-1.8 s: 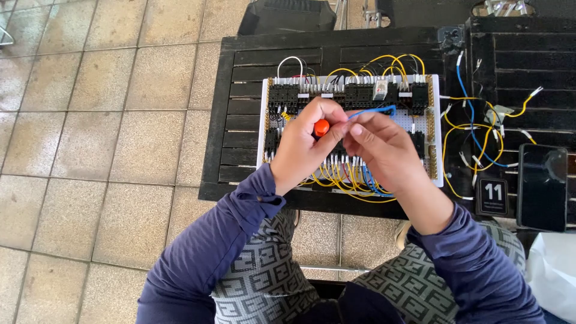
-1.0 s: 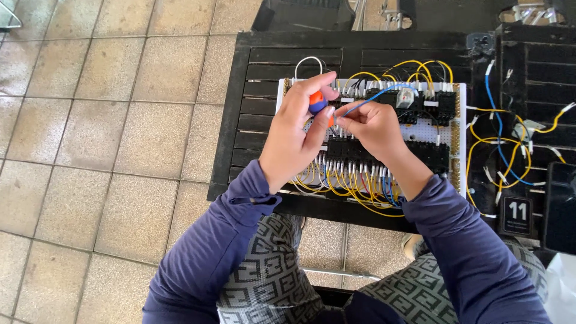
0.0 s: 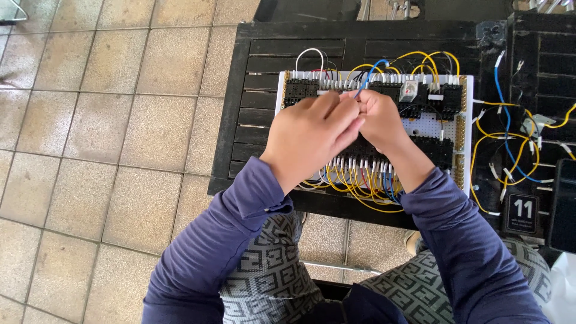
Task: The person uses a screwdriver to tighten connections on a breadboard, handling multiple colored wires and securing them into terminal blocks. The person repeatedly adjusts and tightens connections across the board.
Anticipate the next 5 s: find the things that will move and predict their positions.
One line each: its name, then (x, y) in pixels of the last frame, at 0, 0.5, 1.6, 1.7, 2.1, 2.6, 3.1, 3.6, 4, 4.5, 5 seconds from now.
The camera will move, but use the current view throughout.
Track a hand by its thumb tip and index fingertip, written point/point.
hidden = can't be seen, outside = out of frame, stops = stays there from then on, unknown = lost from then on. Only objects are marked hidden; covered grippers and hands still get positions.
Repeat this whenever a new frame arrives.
orange and blue screwdriver: (336, 121) (345, 132) (339, 131) (335, 126) (325, 125) (327, 124) (333, 112) (342, 122) stops
left hand: (359, 115)/(349, 112) (366, 133)/(356, 84) (348, 126)/(358, 95) (352, 123)/(347, 94) (345, 115)/(336, 102) (339, 115)/(338, 106) (352, 110)/(358, 73) (344, 127)/(368, 91) (347, 137)/(369, 98) (335, 124)/(358, 111) (338, 126)/(361, 96)
right hand: (345, 112)/(338, 102) (348, 115)/(349, 97) (344, 121)/(345, 106) (338, 118)/(345, 105) (347, 116)/(342, 105) (346, 118)/(343, 104) (344, 117)/(346, 105) (336, 118)/(341, 106) (347, 117)/(357, 121) (343, 117)/(360, 116) (347, 113)/(343, 112)

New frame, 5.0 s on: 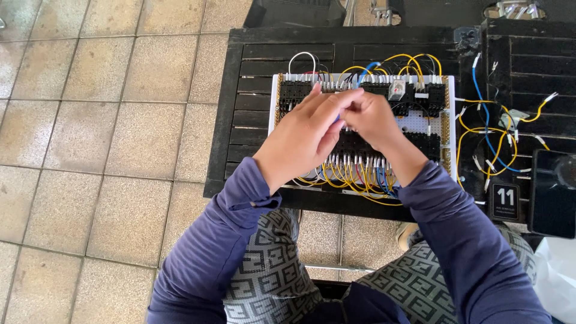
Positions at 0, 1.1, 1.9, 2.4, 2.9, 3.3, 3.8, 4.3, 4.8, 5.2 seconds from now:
orange and blue screwdriver: (339, 119) (360, 115) (413, 118) (421, 119) hidden hidden hidden (417, 119) (422, 117) (425, 115)
blue wire: (368, 67) (378, 98) (337, 106) (338, 106) (371, 96) (337, 106) (364, 99) stops
left hand: (336, 121)/(358, 91) (364, 121)/(373, 86) (412, 123)/(440, 94) (416, 123)/(449, 92) (449, 133)/(441, 110) (437, 128)/(470, 80) (452, 136)/(442, 107) (436, 114)/(435, 91) (436, 118)/(435, 97) (435, 118)/(432, 108)
right hand: (340, 112)/(336, 111) (400, 116)/(402, 113) (398, 119)/(399, 124) (397, 123)/(401, 126) (403, 115)/(411, 130) (399, 114)/(409, 127) (409, 119)/(415, 128) (411, 128)/(392, 121) (407, 126)/(398, 131) (403, 123)/(410, 132)

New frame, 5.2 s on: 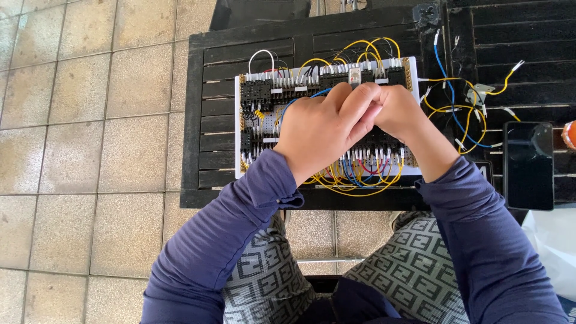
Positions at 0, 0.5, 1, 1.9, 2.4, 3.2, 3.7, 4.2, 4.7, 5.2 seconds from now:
orange and blue screwdriver: (363, 103) (368, 100) (364, 109) (366, 110) (371, 112) (382, 110) (359, 94) (311, 103) (311, 103) (316, 110)
blue wire: (320, 93) (294, 100) (294, 101) (294, 102) (314, 97) (300, 102) (317, 96) (335, 90) stops
yellow wire: (463, 79) (463, 79) (463, 79) (463, 79) (463, 79) (463, 79) (466, 74) (468, 70) (451, 97) (426, 134)
left hand: (375, 105)/(371, 95) (379, 107)/(376, 82) (369, 114)/(385, 86) (369, 111)/(394, 90) (362, 112)/(395, 78) (378, 109)/(399, 82) (368, 101)/(375, 58) (318, 108)/(325, 75) (316, 110)/(326, 79) (321, 115)/(326, 67)
right hand: (365, 111)/(373, 119) (366, 113)/(370, 116) (361, 127)/(364, 118) (367, 113)/(376, 112) (359, 110)/(358, 106) (365, 102)/(371, 111) (441, 75)/(445, 68) (456, 58)/(453, 57) (510, 25)/(518, 16) (361, 105)/(346, 110)

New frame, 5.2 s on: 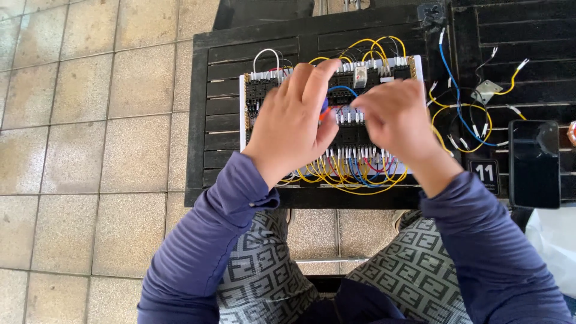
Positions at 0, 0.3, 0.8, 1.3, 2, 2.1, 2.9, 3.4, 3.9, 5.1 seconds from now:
orange and blue screwdriver: (324, 108) (328, 106) (331, 109) (325, 100) (330, 105) (330, 101) (320, 97) (326, 100) (329, 104) (329, 111)
yellow wire: (436, 131) (419, 137) (420, 133) (412, 107) (392, 92) (392, 92) (399, 88) (404, 86) (404, 86) (396, 80)
left hand: (329, 112)/(334, 64) (339, 108)/(338, 55) (340, 105)/(347, 80) (343, 100)/(335, 64) (332, 109)/(347, 71) (345, 97)/(341, 70) (339, 91)/(330, 69) (342, 93)/(336, 79) (342, 100)/(344, 78) (327, 115)/(360, 75)
right hand: (367, 104)/(352, 109) (353, 114)/(345, 122) (353, 112)/(350, 115) (348, 109)/(364, 120) (353, 112)/(345, 112) (349, 109)/(342, 108) (346, 109)/(342, 115) (351, 114)/(334, 111) (337, 108)/(320, 101) (330, 112)/(327, 117)

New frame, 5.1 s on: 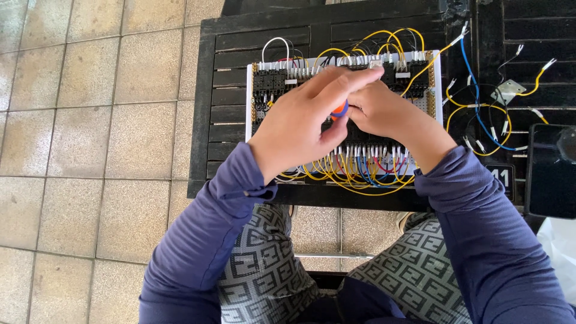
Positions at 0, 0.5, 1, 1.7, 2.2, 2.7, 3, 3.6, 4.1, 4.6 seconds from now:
orange and blue screwdriver: (340, 109) (339, 111) (345, 116) (347, 114) (349, 113) (350, 114) (350, 115) (339, 107) (341, 113) (384, 112)
yellow wire: (414, 78) (416, 81) (410, 77) (411, 77) (409, 77) (409, 77) (410, 76) (427, 77) (417, 77) (403, 61)
left hand: (338, 113)/(377, 72) (357, 117)/(369, 74) (349, 107)/(369, 89) (346, 105)/(369, 83) (338, 115)/(373, 80) (356, 107)/(372, 86) (365, 121)/(379, 91) (342, 112)/(361, 89) (339, 116)/(358, 102) (381, 117)/(401, 96)
right hand: (340, 107)/(336, 112) (338, 109)/(325, 92) (354, 102)/(344, 101) (351, 105)/(340, 97) (358, 110)/(351, 108) (359, 107)/(350, 104) (354, 109)/(355, 107) (377, 97)/(363, 97) (469, 68)/(462, 64) (432, 98)/(428, 90)

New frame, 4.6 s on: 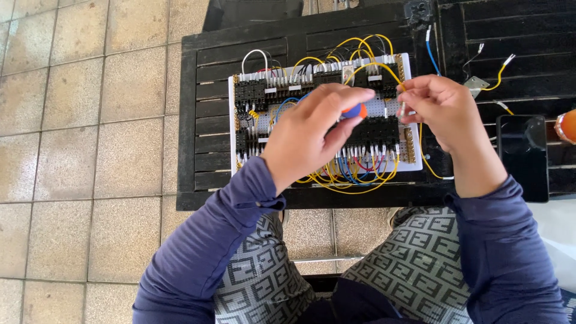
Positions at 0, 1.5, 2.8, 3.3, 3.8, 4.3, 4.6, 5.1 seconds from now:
orange and blue screwdriver: (355, 111) (398, 101) hidden hidden (407, 84) hidden hidden hidden
yellow wire: (374, 64) (364, 65) (363, 68) stops
left hand: (353, 116)/(367, 95) (394, 111)/(418, 79) (438, 107)/(473, 51) (440, 90)/(457, 59) (412, 82)/(429, 53) (420, 92)/(438, 67) (418, 92)/(438, 68) (419, 100)/(440, 74)
right hand: (404, 97)/(401, 90) (392, 101)/(392, 91) (402, 101)/(398, 97) (401, 102)/(397, 97) (401, 104)/(395, 98) (401, 104)/(393, 94) (401, 104)/(393, 96) (412, 107)/(412, 117)

